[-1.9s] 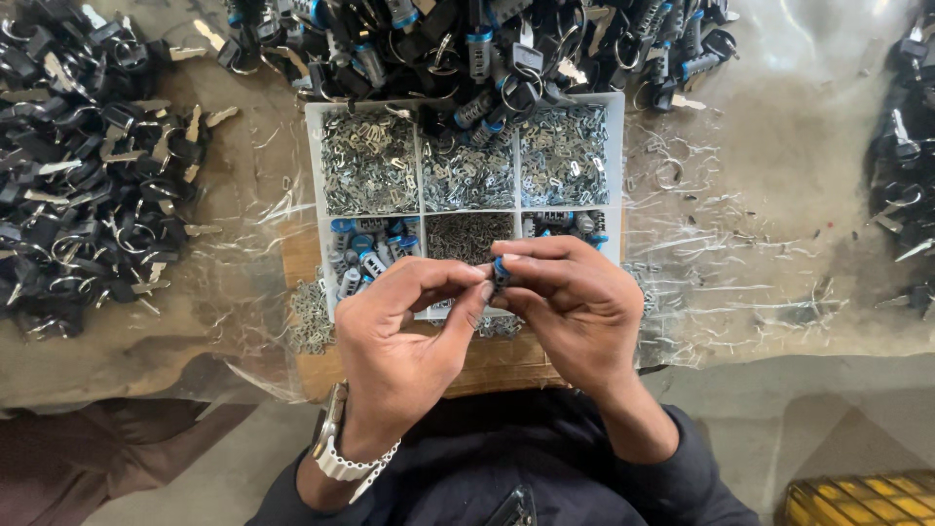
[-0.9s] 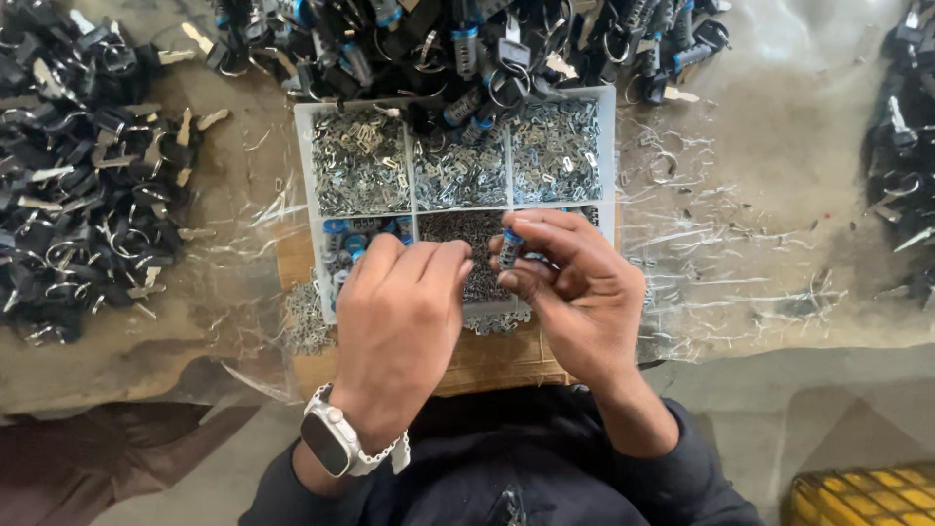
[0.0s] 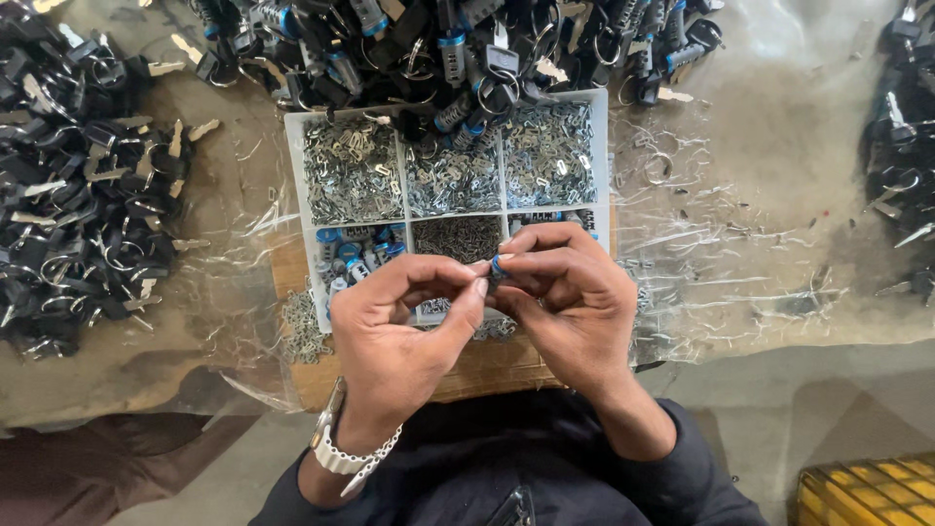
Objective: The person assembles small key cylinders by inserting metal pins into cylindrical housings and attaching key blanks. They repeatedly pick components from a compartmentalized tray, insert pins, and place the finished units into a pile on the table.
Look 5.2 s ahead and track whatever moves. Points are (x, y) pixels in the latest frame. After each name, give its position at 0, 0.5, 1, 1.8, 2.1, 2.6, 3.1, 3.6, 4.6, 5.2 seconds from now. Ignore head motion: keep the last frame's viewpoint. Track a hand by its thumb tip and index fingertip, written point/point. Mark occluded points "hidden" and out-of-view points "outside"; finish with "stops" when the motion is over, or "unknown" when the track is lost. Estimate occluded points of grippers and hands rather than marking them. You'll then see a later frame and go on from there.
grey lock cylinder with blue cap: (494, 272) (485, 279) (499, 255) (496, 271) (492, 277) (484, 276) (487, 259) (490, 269) (503, 265) (560, 317)
left hand: (476, 288)/(469, 271) (472, 297)/(467, 282) (468, 264)/(461, 257) (478, 279)/(468, 266) (477, 285)/(469, 273) (480, 289)/(468, 274) (464, 265)/(457, 262) (473, 269)/(442, 267) (476, 273)/(470, 256) (505, 294)/(515, 273)
right hand: (494, 292)/(506, 266) (492, 296)/(493, 271) (503, 279)/(508, 239) (494, 290)/(507, 263) (491, 296)/(507, 271) (491, 298)/(494, 275) (494, 279)/(498, 240) (492, 285)/(502, 256) (496, 281)/(518, 256) (565, 348)/(581, 300)

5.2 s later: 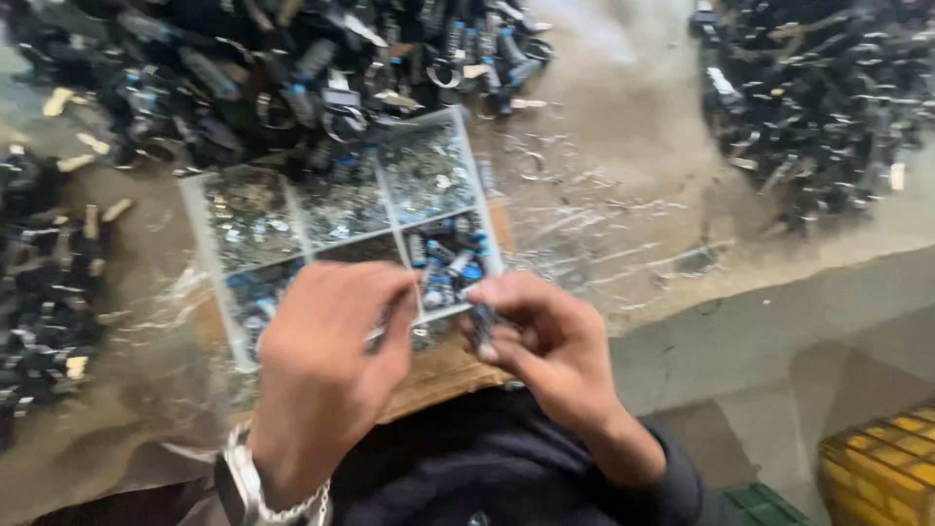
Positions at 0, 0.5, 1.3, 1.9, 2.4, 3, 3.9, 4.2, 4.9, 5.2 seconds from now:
grey lock cylinder with blue cap: (481, 321) (588, 444) (637, 371) (600, 327) (448, 425) (439, 444) (435, 443) (432, 486) (440, 460) (440, 447)
black-headed keys on a ring: hidden (709, 74) (566, 371) (543, 335) stops
left hand: (409, 306)/(409, 284) (750, 136)/(745, 130) (529, 394)/(527, 378) (436, 420)/(442, 401) (334, 411)/(294, 385) (337, 421)/(277, 386) (410, 440)/(395, 437) (421, 488)/(402, 465) (344, 436)/(290, 404) (341, 449)/(328, 436)
right hand: (492, 350)/(496, 301) (579, 463)/(599, 430) (619, 391)/(643, 350) (582, 346)/(613, 308) (450, 447)/(444, 401) (440, 466)/(433, 430) (451, 469)/(442, 423) (445, 492)/(426, 459) (444, 481)/(432, 435) (443, 473)/(435, 427)

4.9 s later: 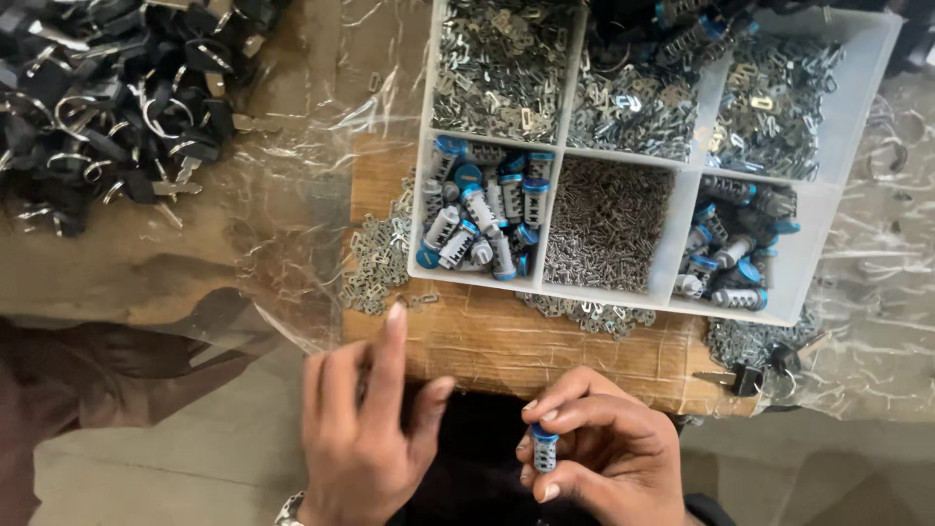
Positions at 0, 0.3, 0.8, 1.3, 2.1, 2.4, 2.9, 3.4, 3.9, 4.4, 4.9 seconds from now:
grey lock cylinder with blue cap: (544, 449) (549, 434) (573, 439) (545, 447) (609, 452) (576, 497) (602, 445) (596, 478) (606, 462) (613, 451) (587, 474)
left hand: (446, 374)/(404, 314) (440, 389)/(442, 373) (565, 436)/(568, 430) (473, 395)/(456, 356) (606, 458)/(622, 453) (580, 487)/(570, 452) (537, 416)/(549, 397) (589, 486)/(609, 473) (525, 420)/(560, 393) (604, 460)/(621, 458) (592, 497)/(600, 480)
right hand: (537, 472)/(545, 417) (541, 463)/(551, 410) (563, 460)/(575, 415) (541, 473)/(548, 424) (590, 473)/(604, 428) (572, 517)/(578, 468) (592, 470)/(611, 419) (583, 489)/(586, 450) (596, 487)/(616, 437) (591, 473)/(611, 423) (581, 505)/(588, 456)

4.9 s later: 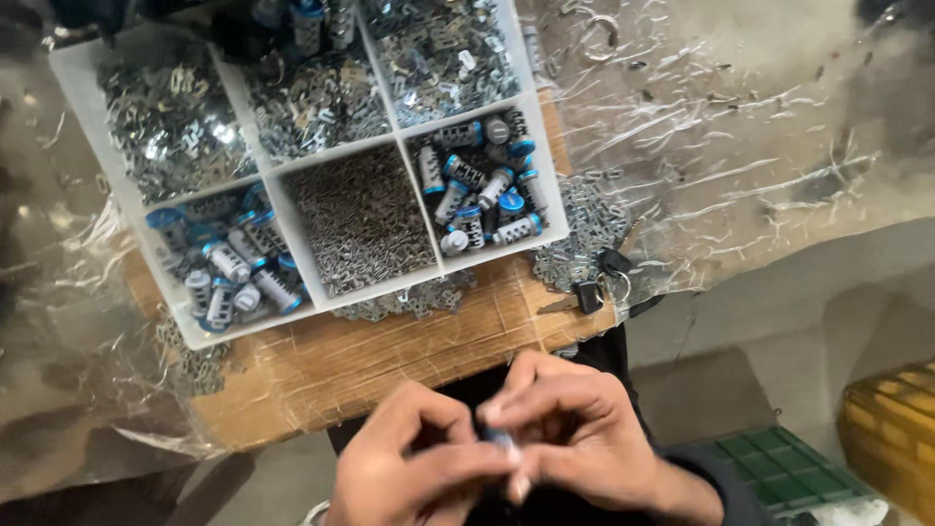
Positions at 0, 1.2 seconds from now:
grey lock cylinder with blue cap: (501, 443) (560, 393)
left hand: (509, 464)/(501, 447) (460, 395)/(458, 385)
right hand: (514, 473)/(500, 425) (556, 425)/(563, 367)

